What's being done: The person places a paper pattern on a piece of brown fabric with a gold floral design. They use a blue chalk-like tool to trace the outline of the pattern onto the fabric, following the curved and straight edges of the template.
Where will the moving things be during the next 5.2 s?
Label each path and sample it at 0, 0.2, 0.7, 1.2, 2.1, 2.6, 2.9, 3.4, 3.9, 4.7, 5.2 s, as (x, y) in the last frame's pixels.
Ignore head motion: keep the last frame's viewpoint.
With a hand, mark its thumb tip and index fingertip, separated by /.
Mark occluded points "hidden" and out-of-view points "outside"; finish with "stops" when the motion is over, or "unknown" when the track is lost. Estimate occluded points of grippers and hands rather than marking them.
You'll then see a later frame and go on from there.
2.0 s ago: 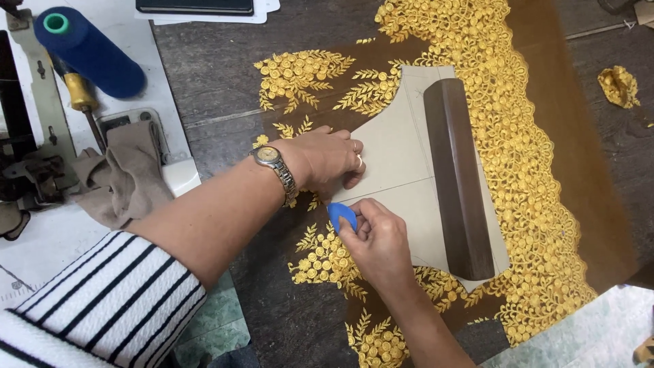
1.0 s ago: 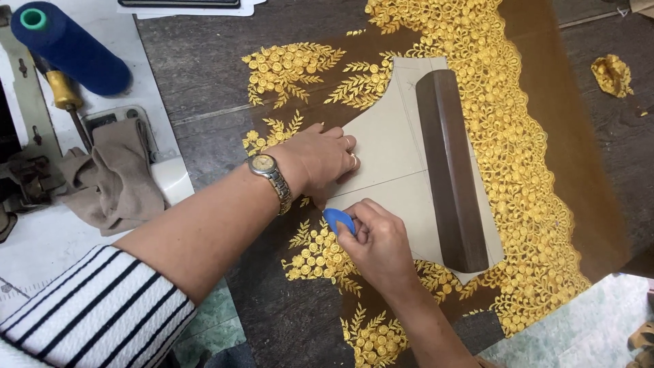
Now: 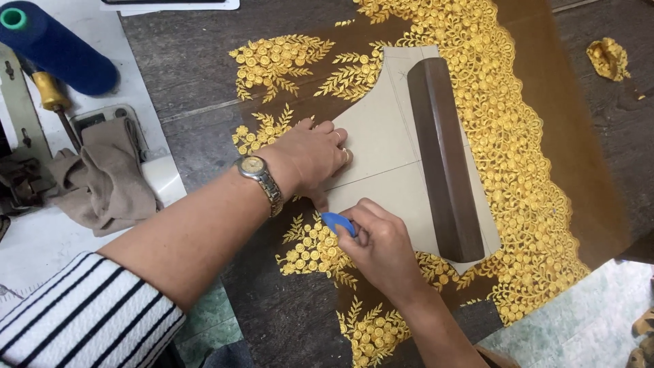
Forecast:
blue tailor's chalk: (338, 223) (337, 223) (350, 236) (350, 233) (361, 249) (356, 246) (356, 247) (388, 252) (361, 267) (362, 261) (369, 262)
left hand: (320, 203)/(334, 172) (322, 200)/(338, 168) (320, 213)/(345, 159) (330, 200)/(336, 197) (328, 226)/(331, 217) (331, 235)/(333, 214) (330, 232)/(335, 208) (346, 226)/(349, 217) (354, 235)/(376, 246) (356, 236)/(385, 245) (356, 234)/(384, 244)
right hand: (338, 229)/(334, 226) (336, 227)/(333, 225) (346, 238)/(346, 240) (349, 239)/(346, 237) (359, 249)/(352, 249) (357, 246)/(351, 244) (354, 245)/(348, 246) (391, 260)/(386, 247) (366, 273)/(367, 263) (363, 269)/(366, 258) (371, 271)/(374, 261)

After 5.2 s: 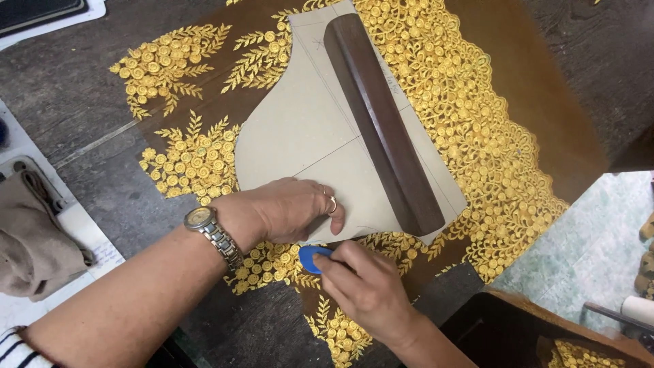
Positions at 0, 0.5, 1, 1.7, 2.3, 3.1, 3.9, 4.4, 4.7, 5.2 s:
blue tailor's chalk: (315, 259) (307, 258) (334, 259) (331, 255) (354, 252) (377, 246) (373, 246) (397, 244) stops
left hand: (304, 228)/(336, 231) (303, 235)/(336, 231) (305, 227)/(337, 232) (317, 229)/(342, 230) (331, 231)/(345, 232) (332, 233)/(361, 230) (346, 232)/(375, 227) (350, 231)/(376, 231) (347, 227)/(388, 226) (351, 229)/(389, 226)
right hand: (320, 267)/(317, 257) (313, 263)/(309, 252) (340, 265)/(333, 257) (341, 264)/(332, 252) (365, 258)/(356, 250) (388, 255)/(378, 245) (383, 257)/(375, 245) (405, 254)/(399, 242) (397, 252)/(392, 241) (399, 254)/(394, 245)

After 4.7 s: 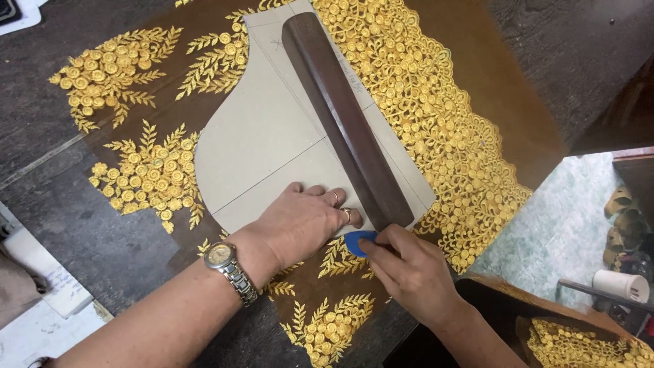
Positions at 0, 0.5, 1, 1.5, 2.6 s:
blue tailor's chalk: (361, 242) (363, 245) (381, 244) (382, 245) (400, 248)
left hand: (318, 229)/(359, 224) (321, 231)/(360, 225) (325, 236)/(360, 227) (341, 230)/(366, 225) (349, 240)/(371, 233)
right hand: (368, 251)/(361, 240) (370, 253)/(363, 244) (387, 254)/(378, 242) (390, 252)/(383, 243) (410, 256)/(401, 247)

